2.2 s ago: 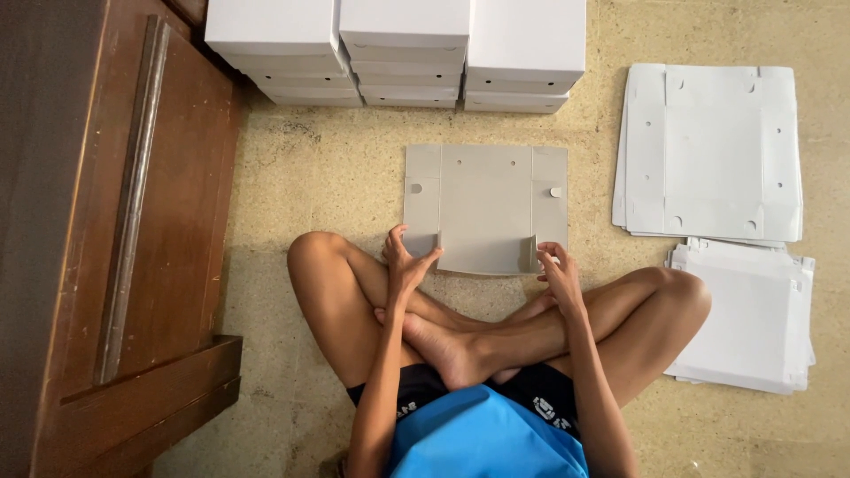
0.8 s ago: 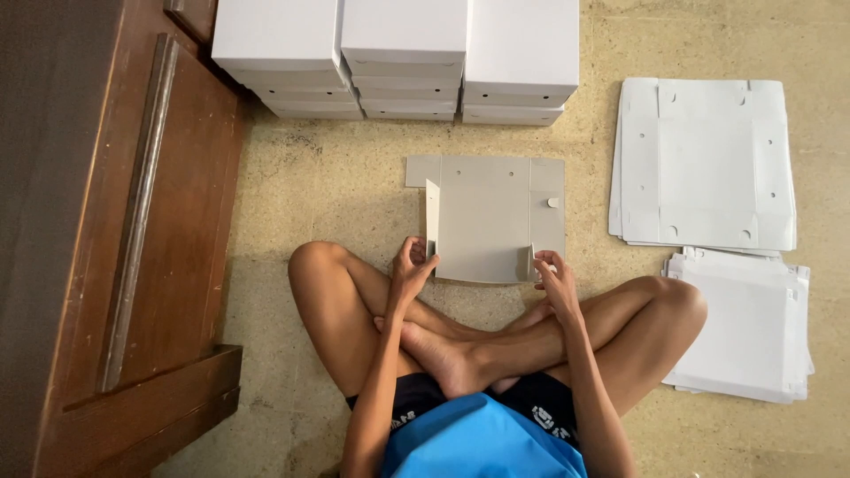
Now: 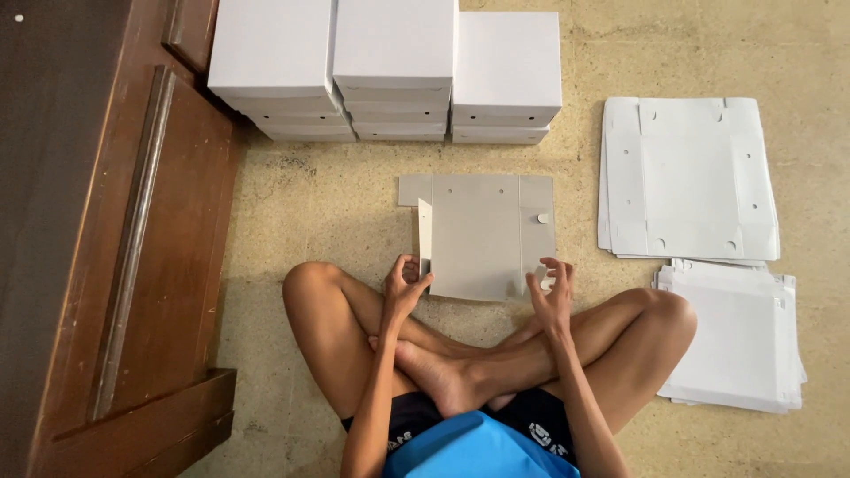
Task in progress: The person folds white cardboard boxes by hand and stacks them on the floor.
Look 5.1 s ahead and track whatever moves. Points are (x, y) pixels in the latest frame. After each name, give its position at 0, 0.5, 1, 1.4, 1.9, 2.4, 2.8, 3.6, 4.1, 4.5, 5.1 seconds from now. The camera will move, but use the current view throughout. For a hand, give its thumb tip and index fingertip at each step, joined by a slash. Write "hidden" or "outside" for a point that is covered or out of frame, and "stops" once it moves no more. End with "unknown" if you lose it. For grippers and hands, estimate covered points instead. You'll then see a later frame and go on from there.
right hand: (529, 276)/(541, 263) (425, 307)/(433, 287) (438, 295)/(439, 285) stops

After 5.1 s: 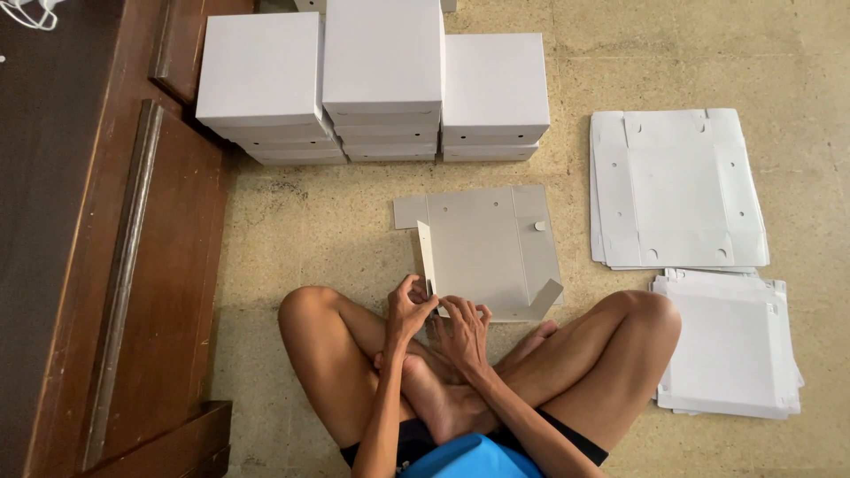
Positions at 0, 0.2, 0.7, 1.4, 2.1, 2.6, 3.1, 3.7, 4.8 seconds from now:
grey and white cardboard box blank: (477, 255) (477, 254) (476, 253) (468, 255) (454, 259) (455, 257) (447, 260) stops
left hand: (435, 297)/(422, 280) (435, 298)/(422, 279) (435, 298)/(423, 278) (423, 296)/(416, 279) (416, 290)/(402, 276) (476, 326)/(495, 315) (478, 327)/(492, 308) (479, 324)/(482, 308) (481, 327)/(487, 303)
right hand: (438, 315)/(439, 303) (439, 315)/(440, 304) (437, 317)/(441, 306) (426, 321)/(425, 309) (517, 296)/(520, 285) (508, 297)/(528, 281) (489, 298)/(498, 282) (483, 309)/(495, 281) (481, 308)/(492, 285)

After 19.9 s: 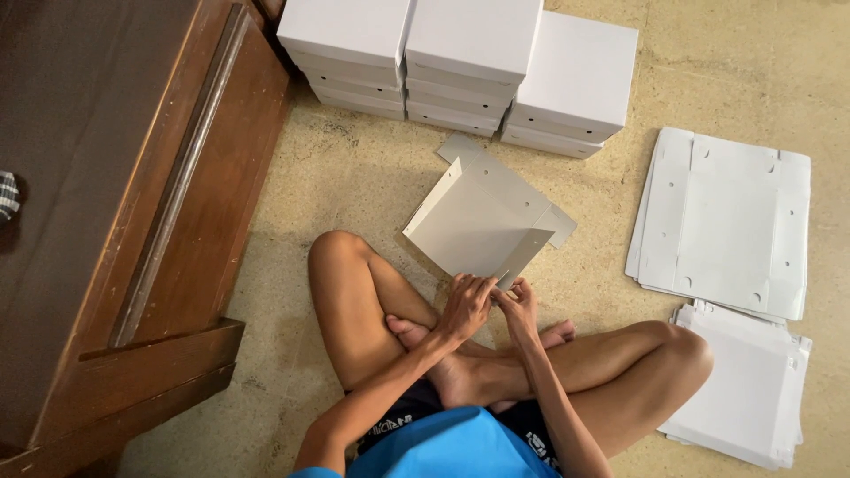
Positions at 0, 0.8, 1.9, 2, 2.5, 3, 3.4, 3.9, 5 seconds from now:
grey and white cardboard box blank: (481, 220) (481, 220) (483, 220) (482, 220) (483, 221) (485, 221) (487, 223) (487, 223) (467, 232)
left hand: (488, 292)/(497, 281) (489, 292)/(499, 280) (493, 294)/(501, 282) (493, 295)/(501, 284) (499, 297)/(504, 287) (504, 303)/(505, 289) (501, 304)/(506, 292) (495, 299)/(504, 290) (439, 302)/(458, 297)
right hand: (491, 288)/(503, 283) (492, 285)/(504, 284) (501, 287)/(506, 285) (501, 287)/(505, 285) (501, 287)/(504, 286) (504, 290)/(503, 289) (504, 291)/(503, 290) (502, 289)/(502, 289) (536, 288)/(551, 282)

